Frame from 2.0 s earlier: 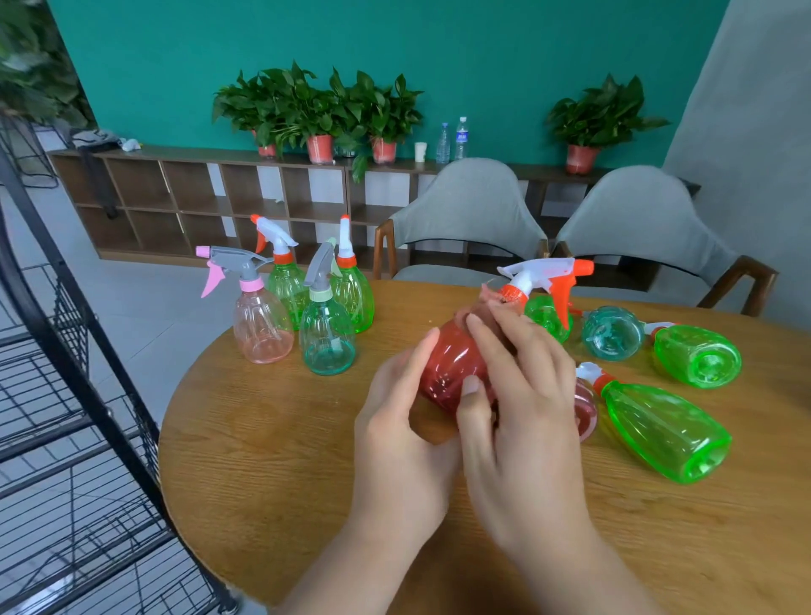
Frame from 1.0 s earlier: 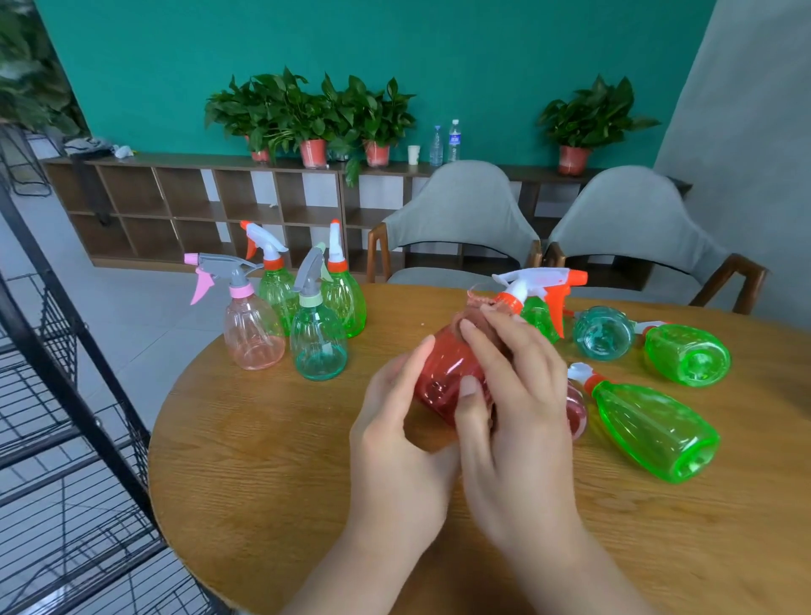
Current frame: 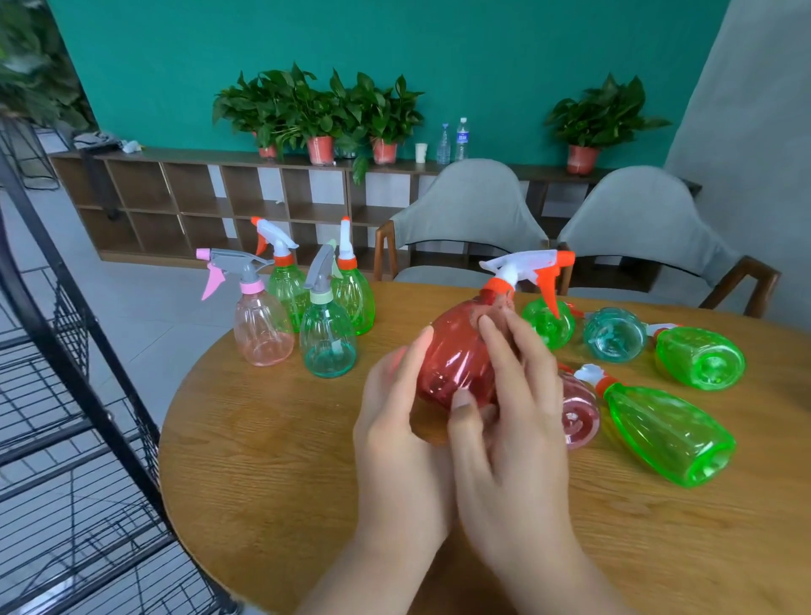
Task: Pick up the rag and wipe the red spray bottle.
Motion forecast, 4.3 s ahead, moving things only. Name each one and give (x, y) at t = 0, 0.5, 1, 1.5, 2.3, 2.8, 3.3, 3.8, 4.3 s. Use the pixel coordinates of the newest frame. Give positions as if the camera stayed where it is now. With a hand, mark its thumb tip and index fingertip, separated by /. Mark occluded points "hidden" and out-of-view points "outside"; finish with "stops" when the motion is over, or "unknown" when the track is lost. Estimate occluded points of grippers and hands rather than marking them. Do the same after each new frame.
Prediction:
red spray bottle: (466, 347) (473, 342) (475, 356) (453, 345) (463, 362) (460, 373) (461, 384) (453, 377) (442, 363)
reddish-brown rag: (494, 320) (514, 343) (500, 306) (475, 317) (475, 327) (482, 338) (485, 347) (491, 351) (483, 354)
left hand: (470, 402)/(427, 332) (500, 402)/(436, 326) (504, 420)/(439, 330) (439, 383)/(418, 333) (495, 408)/(428, 338) (490, 415)/(435, 343) (492, 425)/(446, 335) (495, 421)/(439, 321) (488, 399)/(412, 302)
right hand: (466, 393)/(483, 320) (453, 408)/(505, 336) (505, 359)/(498, 309) (454, 397)/(454, 332) (502, 364)/(501, 329) (509, 368)/(504, 335) (511, 371)/(496, 339) (511, 369)/(495, 336) (504, 377)/(503, 335)

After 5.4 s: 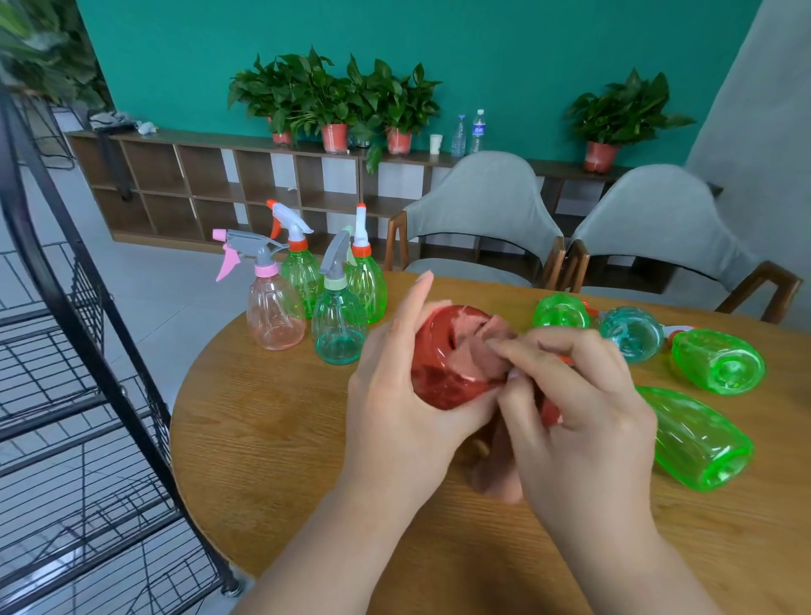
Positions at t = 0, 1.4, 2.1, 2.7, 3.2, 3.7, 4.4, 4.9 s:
red spray bottle: (451, 356) (452, 352) (472, 357) (507, 361) (497, 342) (472, 334) (495, 352) (467, 332)
reddish-brown rag: (488, 355) (475, 368) (453, 481) (557, 342) (507, 420) (515, 358) (525, 323) (500, 350)
left hand: (504, 389)/(421, 277) (492, 377)/(430, 278) (508, 397)/(460, 286) (488, 413)/(463, 298) (475, 342)/(501, 343) (483, 383)/(463, 322) (518, 424)/(467, 329) (499, 399)/(440, 310)
right hand: (528, 367)/(505, 344) (484, 377)/(481, 354) (508, 349)/(479, 344) (454, 386)/(541, 316) (456, 401)/(533, 323) (524, 352)/(532, 308) (539, 331)/(533, 304) (503, 367)/(492, 333)

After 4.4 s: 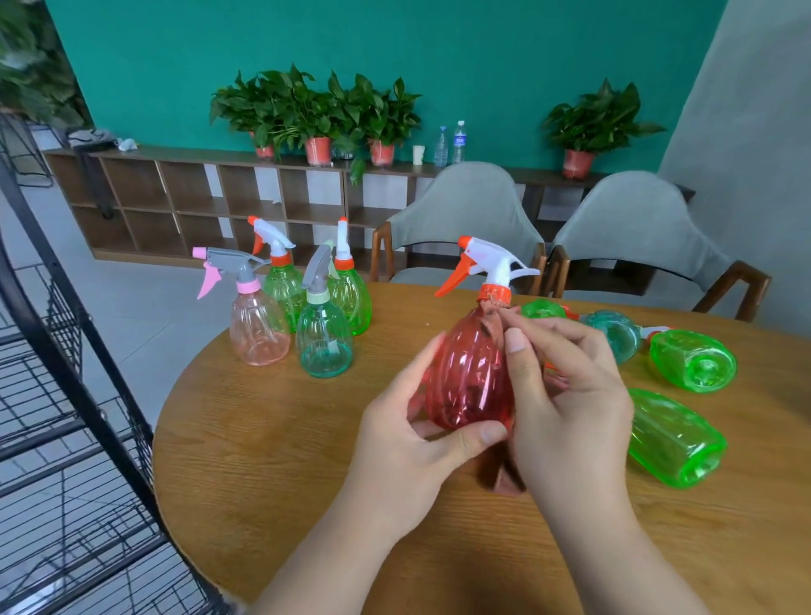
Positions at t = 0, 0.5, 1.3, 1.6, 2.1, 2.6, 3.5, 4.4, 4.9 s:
red spray bottle: (474, 361) (446, 343) (471, 363) (483, 354) (471, 337) (443, 322) (451, 363) (493, 401) (478, 402)
reddish-brown rag: (501, 332) (476, 359) (500, 335) (533, 313) (532, 320) (515, 338) (453, 351) (496, 339) (486, 349)
left hand: (498, 431)/(446, 339) (478, 407)/(419, 321) (504, 418)/(438, 328) (502, 429)/(456, 339) (491, 399)/(442, 329) (466, 376)/(419, 317) (495, 421)/(433, 341) (513, 457)/(473, 380) (532, 464)/(471, 377)
right hand: (514, 340)/(507, 313) (480, 375)/(469, 343) (495, 340)/(522, 311) (534, 322)/(509, 317) (520, 341)/(469, 329) (492, 357)/(457, 345) (459, 359)/(467, 328) (499, 335)/(491, 317) (484, 342)/(495, 323)

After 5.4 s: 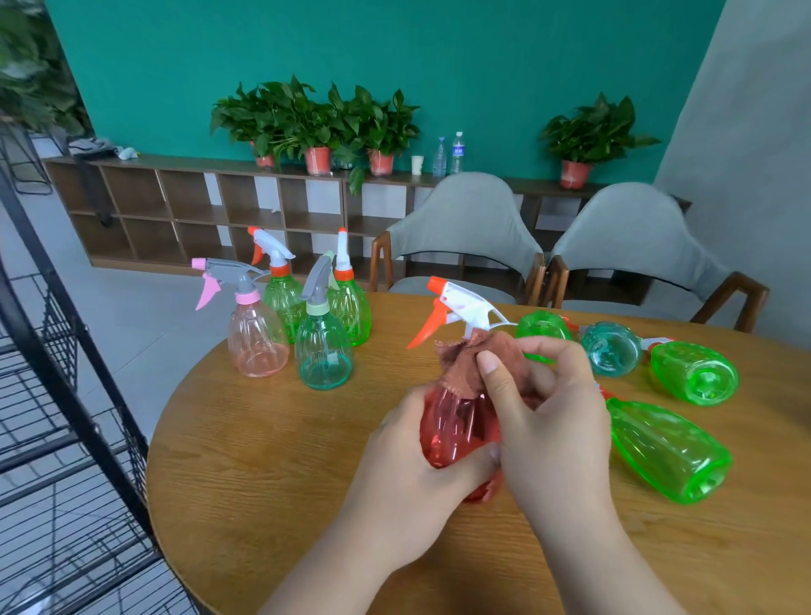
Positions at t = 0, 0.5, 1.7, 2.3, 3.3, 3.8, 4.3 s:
red spray bottle: (463, 416) (459, 405) (475, 434) (499, 448) (489, 439) (482, 439) (487, 445)
reddish-brown rag: (482, 364) (520, 358) (511, 364) (562, 365) (521, 337) (501, 349) (512, 340)
left hand: (507, 445)/(467, 383) (496, 431)/(456, 377) (517, 475)/(474, 395) (541, 514)/(497, 412) (535, 499)/(494, 415) (528, 494)/(495, 422) (535, 511)/(497, 421)
right hand: (486, 356)/(511, 351) (526, 343)/(554, 330) (496, 368)/(508, 338) (542, 340)/(557, 326) (528, 354)/(532, 321) (506, 365)/(506, 332) (518, 351)/(523, 316)

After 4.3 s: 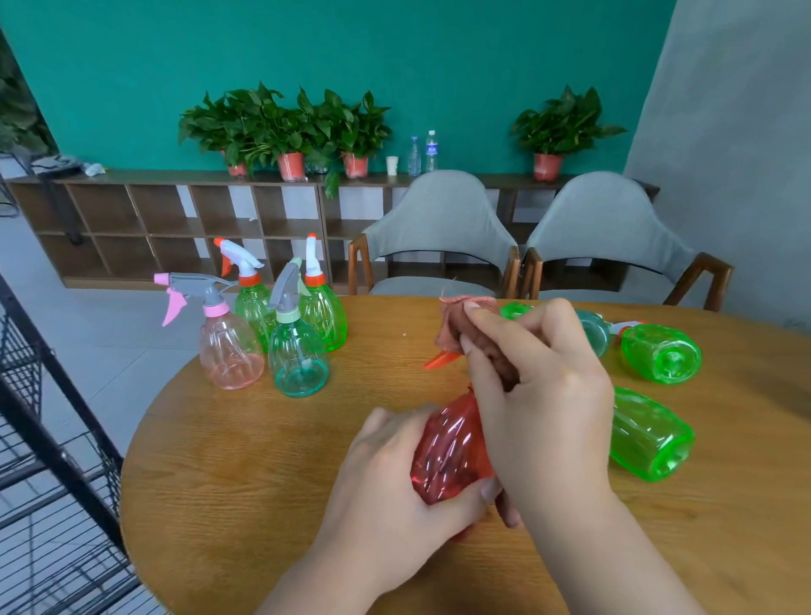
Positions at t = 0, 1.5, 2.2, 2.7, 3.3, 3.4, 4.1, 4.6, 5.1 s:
red spray bottle: (455, 440) (421, 406) (425, 407) (414, 406) (404, 384) (402, 388) (397, 400) (366, 372) (419, 399)
reddish-brown rag: (471, 335) (472, 399) (480, 418) (461, 397) (426, 360) (415, 364) (403, 374) (380, 391) (421, 363)
left hand: (502, 500)/(465, 415) (447, 429)/(418, 377) (460, 468)/(417, 376) (423, 420)/(413, 371) (372, 380)/(387, 354) (371, 384)/(377, 349) (365, 379)/(374, 356) (323, 365)/(376, 361) (384, 387)/(401, 352)
right hand: (478, 345)/(480, 310) (460, 365)/(447, 337) (486, 344)/(473, 311) (453, 363)/(442, 342) (439, 373)/(426, 344) (431, 380)/(416, 350) (418, 381)/(404, 359) (392, 408)/(376, 372) (430, 378)/(420, 347)

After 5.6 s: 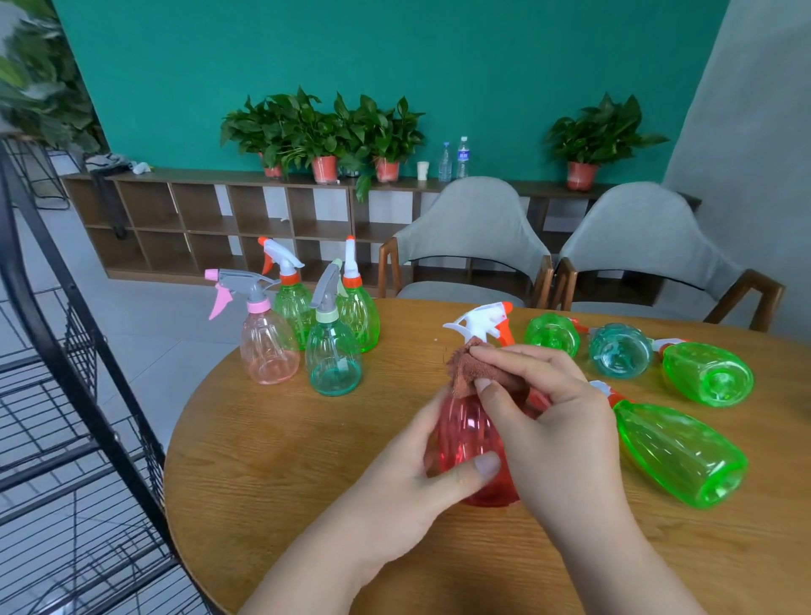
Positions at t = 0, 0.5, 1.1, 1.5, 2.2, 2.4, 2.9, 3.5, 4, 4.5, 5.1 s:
red spray bottle: (476, 425) (454, 401) (435, 381) (449, 409) (455, 426) (465, 434) (467, 438) (474, 442) (448, 412) (444, 414) (459, 424)
reddish-brown rag: (482, 370) (465, 380) (470, 387) (469, 375) (470, 378) (521, 422) (497, 385) (528, 431) (502, 458) (526, 458) (537, 378)
left hand: (492, 458)/(473, 379) (440, 404)/(435, 370) (452, 422)/(427, 359) (489, 455)/(458, 369) (498, 473)/(471, 385) (500, 485)/(471, 387) (499, 488)/(477, 401) (504, 498)/(477, 391) (469, 456)/(444, 359) (458, 455)/(439, 364) (483, 478)/(468, 384)
right hand: (480, 387)/(475, 357) (465, 392)/(457, 367) (469, 403)/(457, 378) (468, 389)/(460, 359) (472, 385)/(470, 359) (510, 366)/(509, 343) (485, 373)/(483, 346) (522, 357)/(525, 334) (515, 350)/(513, 328) (528, 351)/(519, 329) (520, 354)/(518, 330)

